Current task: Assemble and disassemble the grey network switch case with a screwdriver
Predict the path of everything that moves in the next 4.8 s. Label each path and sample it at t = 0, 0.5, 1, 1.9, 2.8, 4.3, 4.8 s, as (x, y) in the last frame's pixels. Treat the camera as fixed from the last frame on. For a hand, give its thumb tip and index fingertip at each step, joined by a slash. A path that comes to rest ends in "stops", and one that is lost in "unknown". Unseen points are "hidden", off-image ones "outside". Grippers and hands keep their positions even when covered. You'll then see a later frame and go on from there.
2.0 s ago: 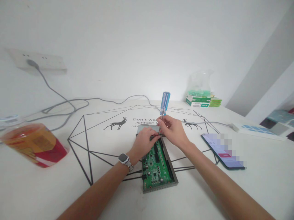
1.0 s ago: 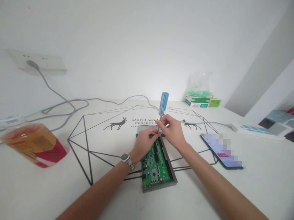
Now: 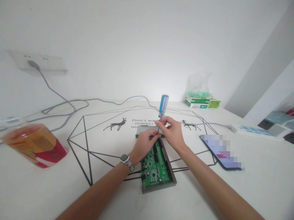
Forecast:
right hand: (157, 121)/(158, 124) (158, 121)/(157, 123) (156, 121)/(156, 124) (157, 121)/(158, 124) (158, 122)/(157, 124) (160, 119)/(159, 119) (158, 117)/(166, 120)

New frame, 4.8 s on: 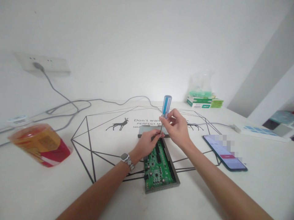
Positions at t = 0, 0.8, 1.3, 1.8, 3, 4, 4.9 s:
blue-handled screwdriver: (165, 112) (176, 107) (194, 113) (193, 119) (184, 124) stops
grey switch case base with green circuit board: (159, 166) (159, 167) (163, 184) (156, 182) (157, 167) stops
left hand: (161, 134)/(165, 136) (157, 139)/(158, 140) (172, 167)/(166, 152) (165, 162)/(158, 153) (139, 143)/(139, 139) (138, 141)/(138, 144) (146, 139)/(142, 144)
right hand: (160, 117)/(168, 120) (169, 111)/(176, 115) (190, 111)/(194, 119) (191, 115)/(193, 122) (180, 120)/(182, 127) (178, 122)/(180, 128) (178, 122)/(180, 126)

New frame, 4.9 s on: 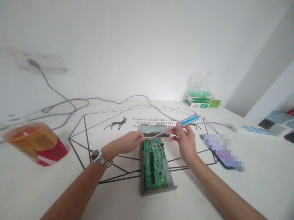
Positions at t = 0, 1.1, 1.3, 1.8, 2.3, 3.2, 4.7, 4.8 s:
blue-handled screwdriver: (181, 125) (182, 124) (182, 123) (182, 122) (182, 123) (180, 119) (147, 110) (148, 110)
left hand: (145, 137)/(141, 142) (144, 141)/(144, 141) (144, 140)/(144, 141) (143, 140)/(143, 142) (143, 140)/(143, 142) (148, 142)/(148, 143) (148, 136)/(144, 140) (148, 137)/(145, 140)
right hand: (176, 121)/(178, 125) (178, 121)/(180, 125) (178, 120)/(180, 124) (177, 121)/(178, 124) (176, 121)/(180, 125) (170, 125)/(169, 125) (145, 123)/(145, 124) (145, 122)/(144, 124)

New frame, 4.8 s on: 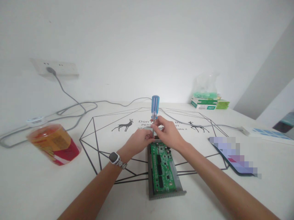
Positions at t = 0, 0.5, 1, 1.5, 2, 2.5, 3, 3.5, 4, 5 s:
left hand: (155, 139)/(151, 142) (154, 138)/(152, 140) (157, 135)/(153, 138) (156, 137)/(154, 140) (157, 135)/(152, 137) (154, 136)/(154, 140) (157, 137)/(151, 139) (156, 137)/(156, 138) (156, 136)/(151, 138) (154, 137)/(153, 139)
right hand: (152, 125)/(152, 126) (152, 124)/(151, 127) (150, 124)/(153, 126) (152, 122)/(150, 126) (151, 122)/(155, 125) (151, 125)/(148, 127) (150, 124)/(153, 125) (150, 123)/(153, 125) (150, 123)/(150, 125) (149, 120)/(157, 119)

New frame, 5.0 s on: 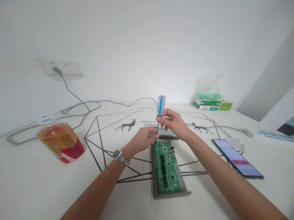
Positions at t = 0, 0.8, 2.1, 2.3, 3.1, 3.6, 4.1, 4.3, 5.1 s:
blue-handled screwdriver: (160, 113) (163, 113) (162, 114) (164, 110) (169, 112) (192, 123) (196, 128) stops
left hand: (159, 137)/(158, 138) (158, 137)/(161, 139) (158, 136)/(159, 139) (157, 135)/(158, 137) (155, 136)/(154, 139) (157, 144)/(158, 141) (161, 149)/(160, 147) (162, 149)/(160, 148) (161, 147)/(159, 149)
right hand: (155, 120)/(162, 119) (156, 118)/(166, 120) (154, 119)/(165, 119) (156, 116)/(164, 117) (162, 115)/(164, 117) (188, 120)/(189, 124) (194, 124)/(193, 129) stops

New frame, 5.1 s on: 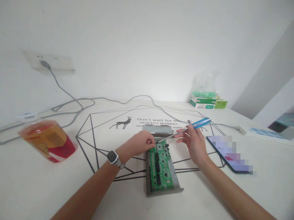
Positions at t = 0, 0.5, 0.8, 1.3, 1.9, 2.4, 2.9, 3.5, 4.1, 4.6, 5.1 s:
blue-handled screwdriver: (190, 127) (190, 127) (192, 126) (193, 126) (192, 121) (173, 103) (169, 109) stops
left hand: (154, 145)/(151, 148) (154, 143)/(152, 146) (154, 143)/(152, 146) (153, 142)/(153, 145) (155, 141)/(153, 145) (162, 138)/(162, 138) (164, 135)/(164, 139) (163, 136)/(164, 140) (167, 134)/(164, 135) (165, 133)/(166, 138) (168, 132)/(164, 134)
right hand: (188, 122)/(188, 127) (188, 122)/(189, 127) (188, 123)/(190, 126) (191, 122)/(190, 126) (182, 124)/(182, 125) (166, 118)/(165, 119) (164, 121)/(162, 119) (164, 122)/(162, 120) (164, 121)/(166, 124) (165, 120)/(161, 123) (163, 121)/(166, 125)

